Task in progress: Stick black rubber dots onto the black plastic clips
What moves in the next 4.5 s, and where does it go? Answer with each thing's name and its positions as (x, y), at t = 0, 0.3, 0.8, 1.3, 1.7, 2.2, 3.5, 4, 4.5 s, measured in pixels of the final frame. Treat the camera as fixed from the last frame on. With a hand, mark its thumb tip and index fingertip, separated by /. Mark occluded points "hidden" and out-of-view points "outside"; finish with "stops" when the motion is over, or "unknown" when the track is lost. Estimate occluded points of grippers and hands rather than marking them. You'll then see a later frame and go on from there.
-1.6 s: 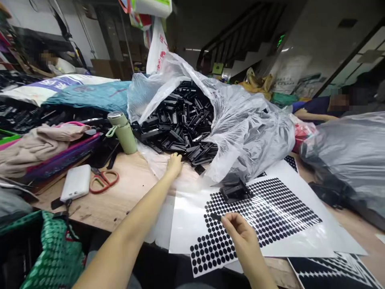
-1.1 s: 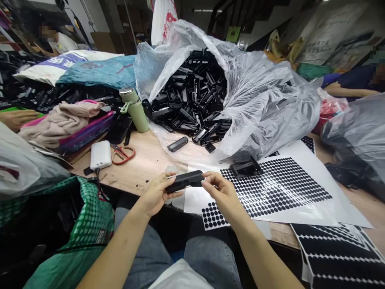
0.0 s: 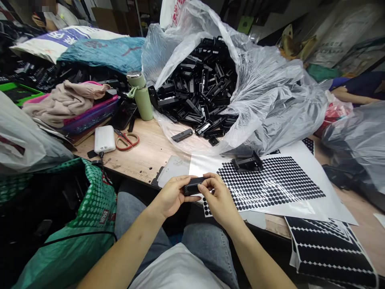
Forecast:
black plastic clip: (194, 186) (194, 187) (190, 179) (188, 182) (183, 182) hidden hidden hidden hidden
sheet of round black rubber dots: (260, 181) (260, 181) (260, 181) (260, 181) (260, 181) (260, 181) (253, 164) (255, 172) (240, 175)
empty white backing sheet: (331, 193) (331, 193) (331, 193) (331, 193) (331, 193) (331, 193) outside outside outside
left hand: (192, 179)/(198, 177) (192, 179)/(197, 178) (180, 175)/(186, 173) (183, 176)/(189, 175) (172, 178)/(176, 175) (117, 198)/(103, 176) (212, 171)/(213, 165) (211, 182)/(219, 169) (244, 189)/(250, 183)
right hand: (201, 184)/(202, 190) (201, 184)/(202, 187) (219, 171)/(219, 174) (200, 176)/(200, 183) (194, 181)/(198, 180) (193, 203)/(197, 200) outside unknown

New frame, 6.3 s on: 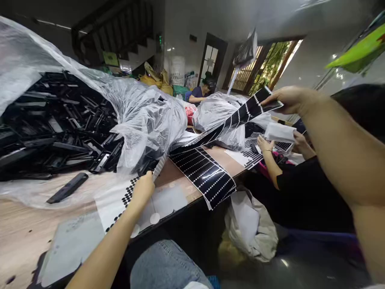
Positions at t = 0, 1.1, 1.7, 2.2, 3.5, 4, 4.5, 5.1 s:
sheet of round black rubber dots: (150, 173) (153, 176) (141, 167) (129, 158) (26, 71) (135, 176) (170, 207) (159, 212)
sheet of oblong black rubber pads: (232, 122) (292, 167) (228, 186) (182, 199) outside outside stops
right hand: (269, 90)/(263, 104) (338, 125)/(320, 128) unknown

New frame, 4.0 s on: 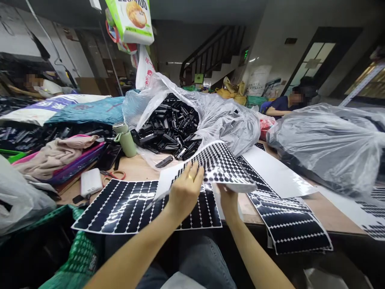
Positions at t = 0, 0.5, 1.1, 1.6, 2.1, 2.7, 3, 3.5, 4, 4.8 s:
black plastic clip: (164, 161) (164, 161) (164, 161) (164, 161) (164, 161) (164, 161) (166, 162) (161, 186) (162, 200) (158, 203)
sheet of round black rubber dots: (211, 166) (226, 208) (216, 206) (221, 193) stops
sheet of oblong black rubber pads: (144, 207) (144, 207) (144, 207) (144, 207) (152, 198) (150, 192) (146, 191) stops
black plastic stand: (211, 167) (211, 167) (212, 169) (234, 179) (239, 184) stops
left hand: (195, 176)/(203, 167) (207, 227)/(210, 214) (194, 217)/(203, 209) (199, 208)/(201, 196) (107, 212)/(107, 211) (135, 171)/(133, 168) (168, 167)/(162, 162) (161, 191)/(160, 184) (162, 206)/(161, 198) (161, 208)/(161, 199)
right hand: (218, 182)/(224, 173) (296, 215)/(320, 213) (210, 167)/(209, 162) (235, 171)/(233, 174) (198, 210)/(191, 205) (210, 209)/(200, 207) (209, 211)/(201, 208) (177, 191)/(178, 191) (172, 187)/(173, 191) (164, 196)/(165, 200)

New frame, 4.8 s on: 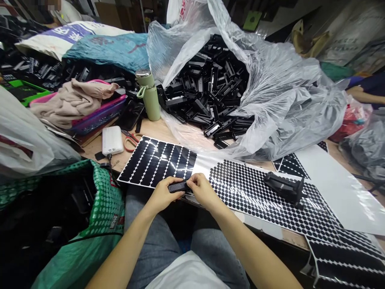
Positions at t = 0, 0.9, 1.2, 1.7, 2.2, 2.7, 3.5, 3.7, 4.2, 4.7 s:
left hand: (184, 193)/(184, 181) (183, 193)/(184, 182) (183, 193)/(184, 182) (182, 194)/(183, 182) (181, 194)/(184, 183) (180, 194)/(184, 182) (103, 188)/(66, 171) (203, 141)/(201, 135) (211, 134)/(209, 132) (165, 150)/(161, 146)
right hand: (189, 181)/(189, 185) (181, 168)/(183, 164) (184, 165)/(185, 165) (184, 187)/(185, 192) (182, 186)/(182, 191) (182, 186)/(182, 191) (195, 190)/(200, 187) (204, 198)/(207, 195) (220, 194)/(220, 196) (183, 169)/(184, 166)

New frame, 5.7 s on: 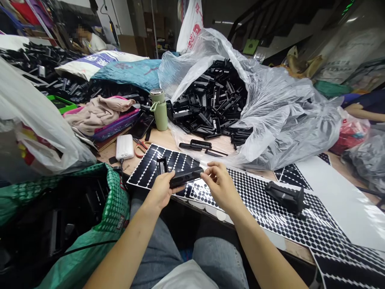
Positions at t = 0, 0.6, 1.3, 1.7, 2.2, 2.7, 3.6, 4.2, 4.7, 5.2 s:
black plastic clip: (186, 177) (192, 191) (193, 195) (191, 197) (179, 183) (178, 188) hidden hidden hidden hidden
black plastic clip: (162, 166) (162, 166) (162, 166) (162, 166) (162, 166) (162, 166) (156, 165) (172, 187) (176, 191) (177, 192)
left hand: (177, 171)/(180, 175) (192, 183)/(192, 188) (192, 187)/(192, 192) (190, 188)/(191, 192) (168, 181)/(172, 182) (173, 181)/(178, 183) (158, 171)/(158, 175) (169, 179)/(171, 180) (177, 183)/(179, 185) (178, 184)/(180, 186)
right hand: (202, 174)/(203, 178) (198, 188)/(200, 193) (199, 191)/(200, 197) (197, 191)/(199, 192) (197, 183)/(197, 187) (188, 182)/(188, 186) (186, 178)/(187, 177) (181, 184)/(182, 190) (184, 187)/(184, 192) (185, 186)/(184, 193)

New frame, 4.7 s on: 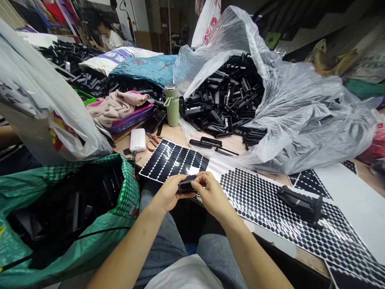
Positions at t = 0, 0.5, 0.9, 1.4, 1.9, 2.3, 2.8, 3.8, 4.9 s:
black plastic clip: (188, 184) (188, 185) (188, 178) (189, 179) (192, 182) (171, 173) hidden hidden hidden
black plastic clip: (200, 144) (200, 144) (200, 144) (200, 144) (200, 144) (200, 144) (200, 144) (186, 175) (193, 183)
left hand: (187, 177)/(189, 179) (188, 178)/(191, 180) (179, 174)/(184, 176) (181, 173)/(187, 176) (187, 176)/(193, 177) (157, 174)/(161, 177) unknown
right hand: (194, 181)/(194, 186) (195, 181)/(194, 187) (210, 173)/(209, 172) (215, 179)/(215, 183) (201, 177)/(202, 183) (198, 179)/(204, 176) (214, 181)/(216, 180) (205, 171)/(206, 176) (213, 177)/(213, 184)

